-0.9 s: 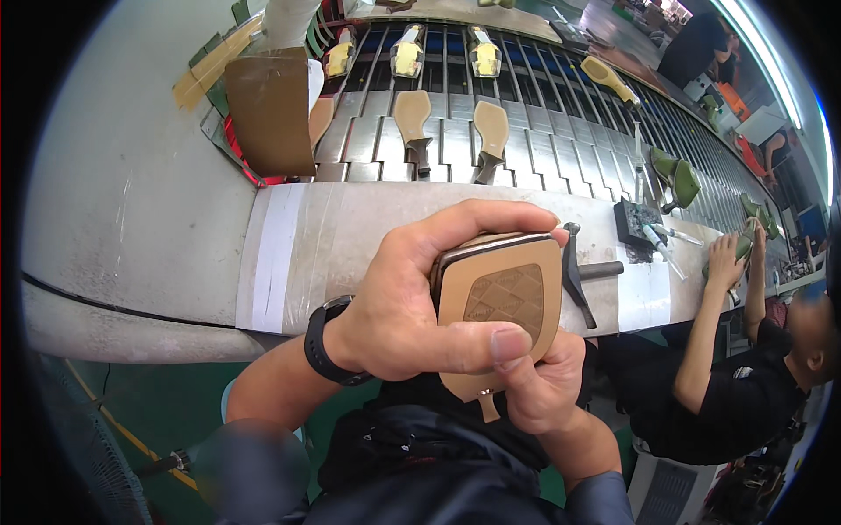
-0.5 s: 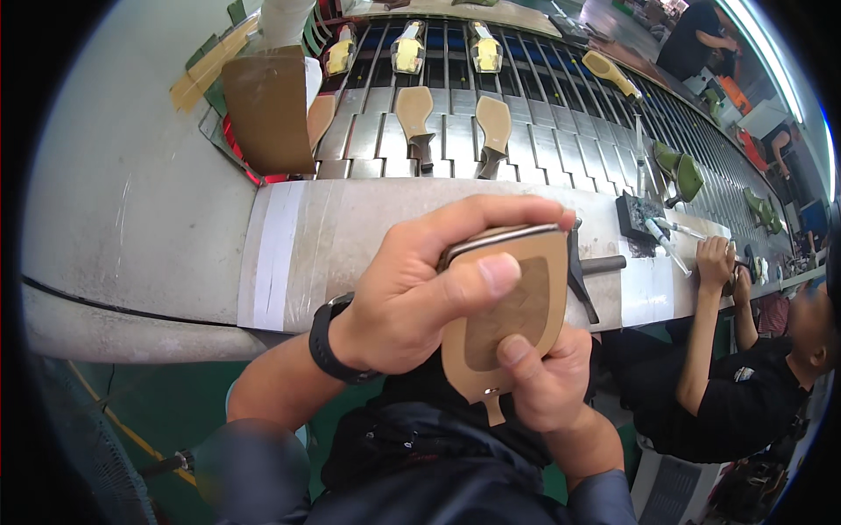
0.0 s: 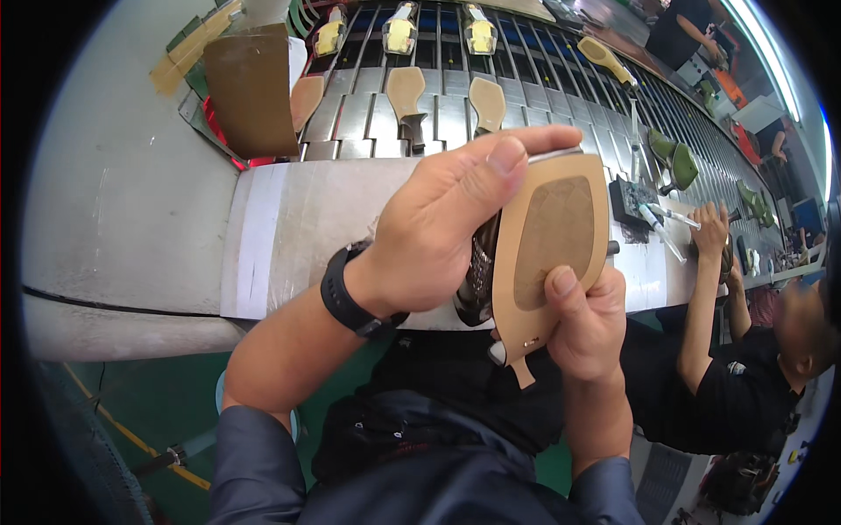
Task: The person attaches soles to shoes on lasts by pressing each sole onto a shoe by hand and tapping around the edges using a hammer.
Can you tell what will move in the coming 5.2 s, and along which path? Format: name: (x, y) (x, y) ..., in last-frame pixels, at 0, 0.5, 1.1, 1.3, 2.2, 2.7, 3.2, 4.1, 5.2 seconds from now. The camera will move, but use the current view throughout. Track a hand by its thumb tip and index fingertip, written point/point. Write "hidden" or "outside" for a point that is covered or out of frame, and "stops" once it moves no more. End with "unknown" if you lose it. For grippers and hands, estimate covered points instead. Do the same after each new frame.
green high-heeled shoe with tan sole on a last: (532, 266) (531, 246) (414, 335) (392, 306) (440, 213) (435, 224) (502, 275) (480, 280) (481, 264)
left hand: (514, 132)/(564, 135) (531, 232)/(540, 119) (414, 286)/(388, 270) (359, 246)/(335, 229) (477, 78)/(465, 90) (484, 82)/(486, 91) (377, 187)/(439, 203) (458, 182)/(509, 220) (518, 157)/(519, 180)
right hand: (551, 270)/(518, 265) (558, 239)/(518, 239) (414, 368)/(432, 371) (400, 360)/(426, 354) (458, 227)/(456, 262) (459, 222)/(482, 227) (596, 308)/(575, 283) (501, 271)/(508, 240) (503, 200)/(535, 187)

